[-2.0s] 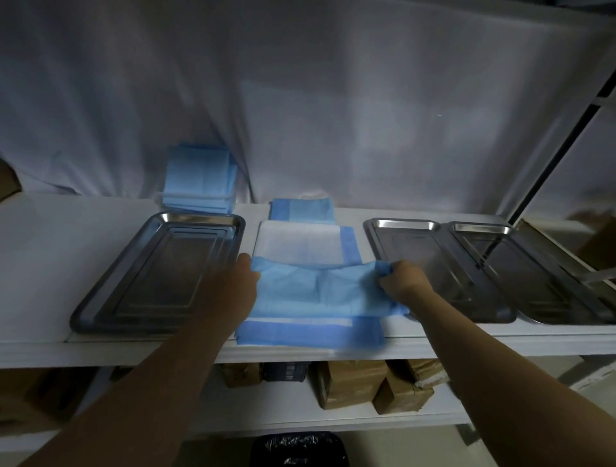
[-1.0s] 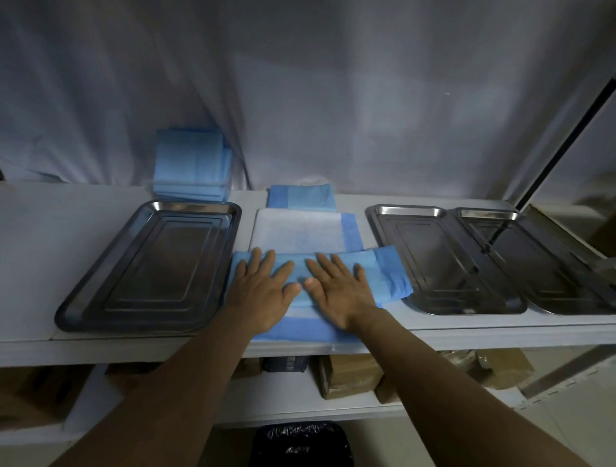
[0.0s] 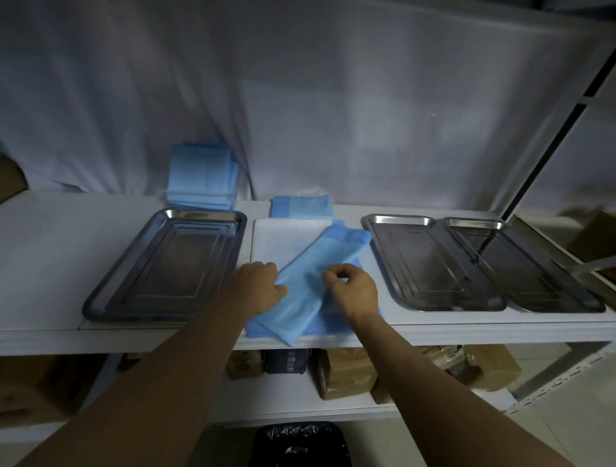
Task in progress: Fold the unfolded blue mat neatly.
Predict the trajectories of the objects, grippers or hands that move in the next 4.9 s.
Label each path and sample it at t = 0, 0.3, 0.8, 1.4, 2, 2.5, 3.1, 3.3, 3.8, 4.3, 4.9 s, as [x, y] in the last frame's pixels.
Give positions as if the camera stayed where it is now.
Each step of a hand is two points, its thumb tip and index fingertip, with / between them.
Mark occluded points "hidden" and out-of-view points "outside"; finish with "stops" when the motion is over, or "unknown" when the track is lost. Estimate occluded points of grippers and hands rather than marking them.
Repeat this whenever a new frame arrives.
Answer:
blue mat: [310, 281] [314, 284] [317, 289] [318, 286] [326, 288] [317, 276] [314, 273] stops
left hand: [284, 284]/[271, 275] [294, 300]/[289, 287] [301, 333]/[307, 299] [267, 339]/[302, 295] [310, 310]/[303, 286] [301, 291]/[299, 284] [296, 267]/[281, 270] [297, 266]/[281, 260] [323, 276]/[319, 246] [311, 273]/[299, 248] [317, 301]/[311, 267]
right hand: [325, 275]/[328, 270] [337, 292]/[328, 267] [330, 318]/[330, 303] [331, 342]/[322, 304] [345, 335]/[339, 310] [339, 280]/[353, 294] [334, 266]/[342, 280] [335, 266]/[342, 279] [303, 255]/[304, 242] [317, 262]/[323, 247] [326, 307]/[317, 272]

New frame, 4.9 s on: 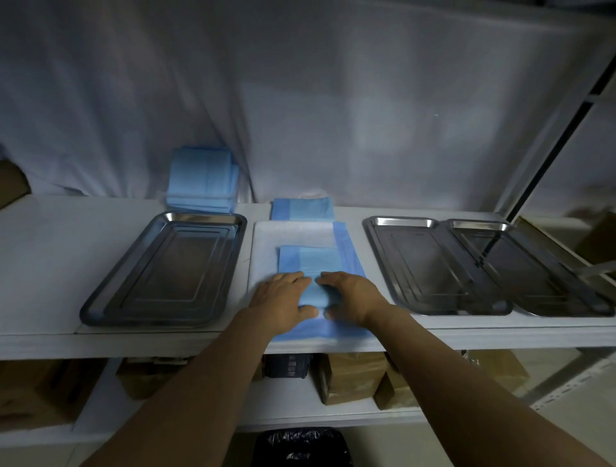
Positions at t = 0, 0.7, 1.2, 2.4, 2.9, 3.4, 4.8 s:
blue mat: [311, 272] [315, 257] [311, 253] [302, 215] [306, 189] [302, 202] [303, 204]
left hand: [316, 305]/[310, 270] [298, 256]/[282, 256] [312, 259]/[308, 239] [293, 218]/[280, 209] [293, 192]/[290, 185] [288, 206]/[293, 199] [317, 283]/[315, 277]
right hand: [325, 311]/[317, 275] [330, 250]/[336, 255] [330, 242]/[339, 243] [319, 212]/[337, 214] [326, 189]/[333, 186] [321, 203]/[317, 196] [359, 269]/[354, 265]

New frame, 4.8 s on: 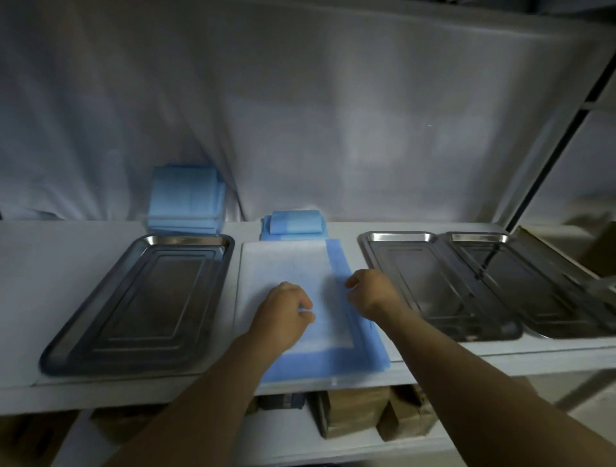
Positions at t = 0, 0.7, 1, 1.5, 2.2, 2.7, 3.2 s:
blue mat with white inner side: [313, 297] [297, 299] [299, 299] [330, 332] [293, 371] [326, 354] [314, 346]
left hand: [310, 310]/[308, 304] [326, 351]/[327, 358] [320, 337]/[324, 348] [329, 291]/[308, 293] [214, 306]/[232, 303] [279, 329]/[275, 325] [267, 311]/[252, 277]
right hand: [355, 293]/[350, 287] [369, 330]/[370, 344] [360, 348]/[356, 333] [341, 268]/[333, 274] [307, 293]/[322, 264] [379, 207]/[370, 209] [394, 238]/[376, 228]

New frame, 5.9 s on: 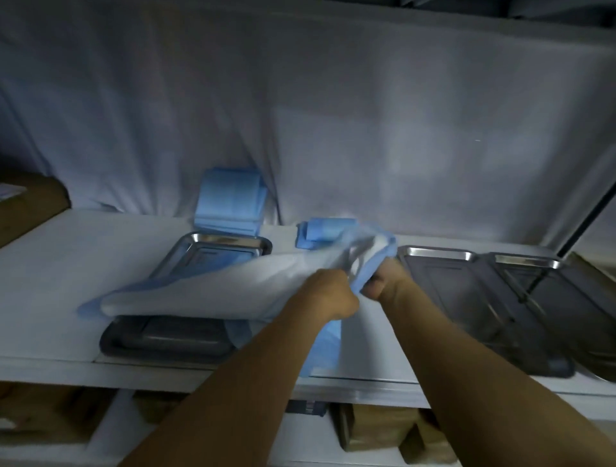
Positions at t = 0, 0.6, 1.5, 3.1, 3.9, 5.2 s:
blue mat with white inner side: [265, 289] [298, 293] [276, 318] [259, 318] [264, 341] [320, 363]
left hand: [347, 298]/[338, 287] [319, 303]/[305, 312] [226, 321]/[220, 295] [150, 318]/[130, 321] [151, 309]/[140, 286] [229, 367]/[250, 347]
right hand: [370, 259]/[360, 251] [361, 316]/[363, 311] [293, 306]/[302, 283] [212, 354]/[216, 344] [252, 297]/[279, 278] [394, 298]/[390, 295]

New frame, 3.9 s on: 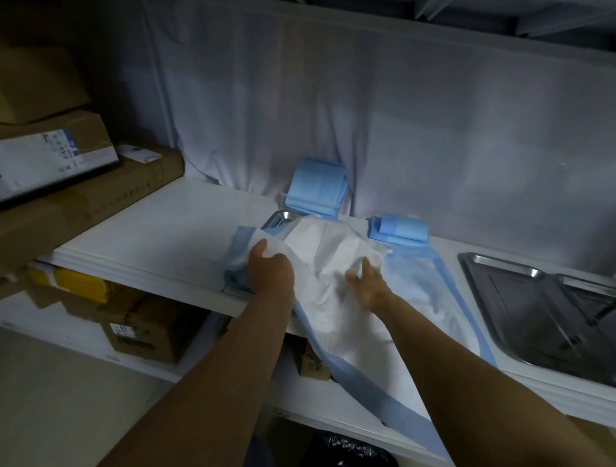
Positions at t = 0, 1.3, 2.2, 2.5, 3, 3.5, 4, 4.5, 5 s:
blue mat with white inner side: [351, 303] [404, 325] [402, 334] [410, 331] [407, 333] [410, 330] [414, 325] [400, 316] [401, 327]
left hand: [275, 258]/[264, 241] [340, 309]/[355, 299] [374, 284]/[348, 283] [436, 201]/[438, 209] [370, 257]/[361, 253] [378, 267]/[390, 258] [374, 270]/[374, 263] [366, 234]/[349, 234] [359, 251]/[355, 228]
right hand: [343, 267]/[361, 258] [474, 286]/[466, 285] [427, 331]/[431, 283] [446, 272]/[440, 289] [445, 278]/[451, 285] [448, 247]/[464, 233] [425, 211]/[425, 214] [408, 212]/[423, 195] [458, 291]/[464, 286]

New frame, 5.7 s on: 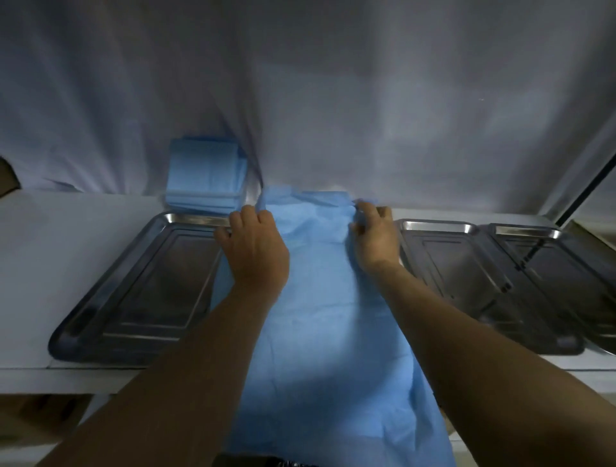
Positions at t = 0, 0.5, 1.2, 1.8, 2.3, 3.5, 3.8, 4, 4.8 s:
blue mat with white inner side: [325, 327] [320, 330] [321, 331] [330, 330] [329, 330] [317, 325] [315, 321] [326, 319] [333, 302]
left hand: [263, 253]/[264, 241] [299, 267]/[279, 255] [280, 263]/[281, 256] [306, 268]/[284, 249] [293, 266]/[272, 249] [249, 251]/[234, 237] [237, 231]/[229, 222] [250, 224]/[233, 219] [265, 205]/[259, 208]
right hand: [355, 224]/[356, 202] [372, 261]/[381, 261] [356, 256]/[368, 251] [371, 237]/[366, 237] [358, 245]/[359, 247] [356, 255]/[365, 257] [380, 238]/[382, 240] [392, 238]/[385, 233] [409, 212]/[411, 208]

